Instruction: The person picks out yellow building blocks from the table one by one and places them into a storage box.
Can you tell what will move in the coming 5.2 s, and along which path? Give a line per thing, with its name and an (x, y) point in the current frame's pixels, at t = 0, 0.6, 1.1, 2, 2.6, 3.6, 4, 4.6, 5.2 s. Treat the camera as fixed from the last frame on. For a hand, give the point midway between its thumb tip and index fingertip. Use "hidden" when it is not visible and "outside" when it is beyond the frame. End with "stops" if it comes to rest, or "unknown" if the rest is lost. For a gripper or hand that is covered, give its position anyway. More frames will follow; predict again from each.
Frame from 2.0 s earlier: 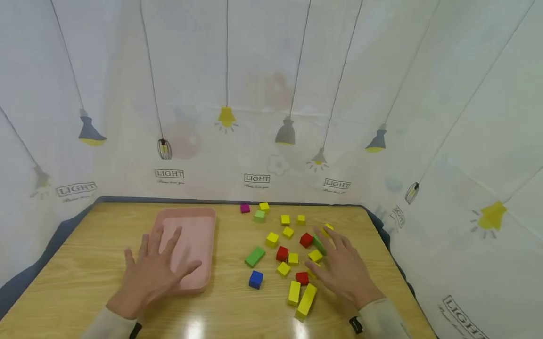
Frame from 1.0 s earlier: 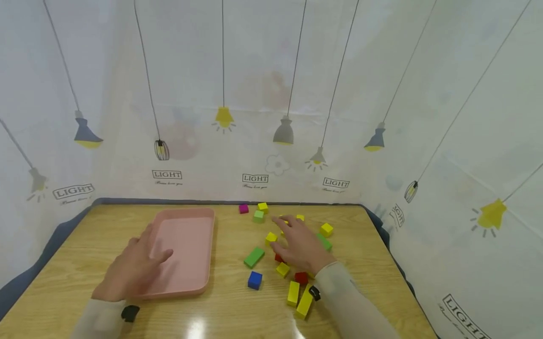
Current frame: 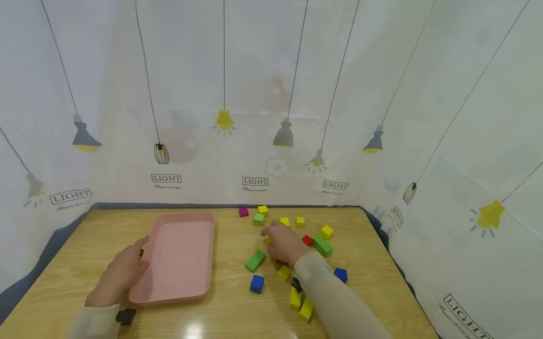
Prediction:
yellow cube block: (268, 241) (261, 242) (232, 241) (190, 274) stops
yellow cube block: (263, 210) (263, 210) (263, 210) (263, 210) (263, 210) hidden hidden hidden (269, 223)
right hand: (266, 238) (261, 238) (233, 238) (195, 266) (196, 262) (253, 215) (256, 213) (265, 216) (271, 221)

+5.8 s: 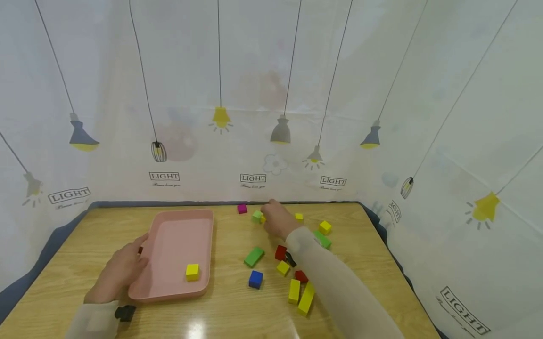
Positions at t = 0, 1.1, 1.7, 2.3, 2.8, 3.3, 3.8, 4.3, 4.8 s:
yellow cube block: (263, 219) (195, 248) (165, 274) (165, 283) (170, 282) stops
right hand: (266, 216) (199, 246) (168, 269) (169, 271) (194, 249) (233, 228) (272, 214) (279, 214) (277, 219)

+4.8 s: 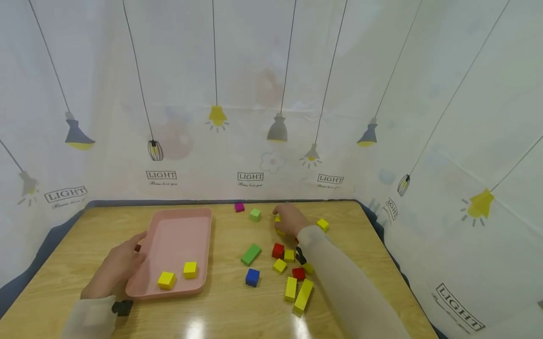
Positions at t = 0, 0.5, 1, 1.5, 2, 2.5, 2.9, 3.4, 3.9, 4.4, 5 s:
flat yellow square block: (277, 218) (277, 220) (273, 219) (244, 224) (212, 235) (196, 246) (196, 250) (200, 256) stops
right hand: (274, 217) (275, 218) (270, 218) (243, 223) (213, 233) (198, 245) (197, 249) (201, 243) (223, 231) (257, 222) (288, 214)

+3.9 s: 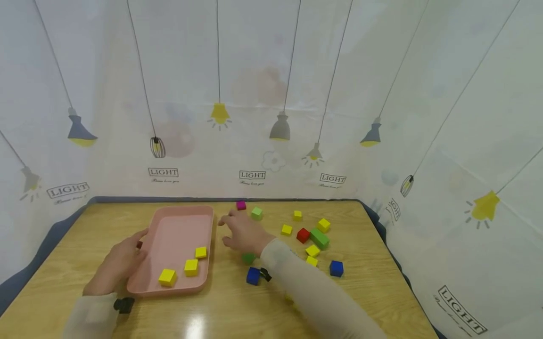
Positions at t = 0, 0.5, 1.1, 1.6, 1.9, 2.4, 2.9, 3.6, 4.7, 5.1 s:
flat yellow square block: (298, 216) (298, 216) (295, 214) (297, 216) (296, 217) (295, 217) (287, 215) (270, 216) (228, 224) (210, 234)
right hand: (225, 229) (258, 221) (290, 213) (294, 216) (293, 217) (293, 217) (285, 214) (268, 216) (229, 223) (212, 232)

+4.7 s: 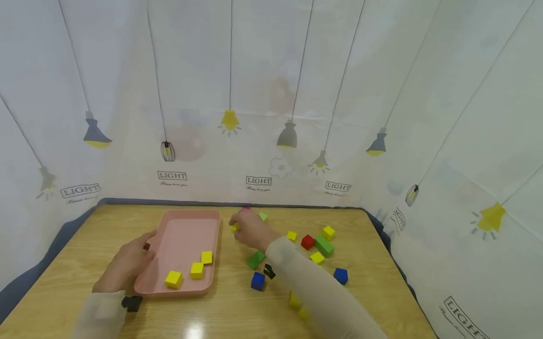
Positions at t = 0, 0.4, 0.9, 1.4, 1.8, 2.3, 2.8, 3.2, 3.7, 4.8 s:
flat yellow square block: (234, 228) (216, 238) (190, 251) (179, 263) stops
right hand: (235, 227) (218, 236) (193, 250) (181, 261) (183, 259) (192, 253) (215, 242) (230, 236) (250, 234) (286, 228)

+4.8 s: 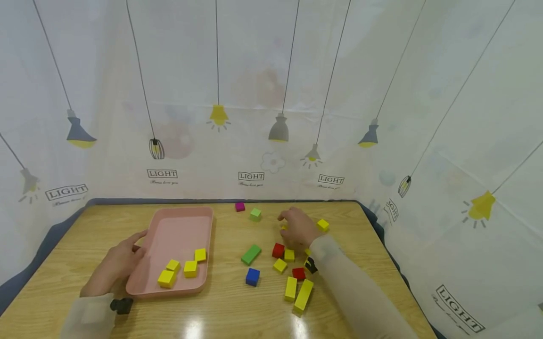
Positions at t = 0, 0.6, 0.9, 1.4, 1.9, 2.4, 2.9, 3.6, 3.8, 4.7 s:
flat yellow square block: (283, 226) (283, 229) (283, 228) (284, 229) (274, 227) (254, 228) (233, 231) (212, 232) (205, 234) (199, 239)
right hand: (280, 224) (281, 228) (281, 229) (281, 229) (272, 226) (252, 228) (233, 230) (213, 232) (207, 234) (201, 237)

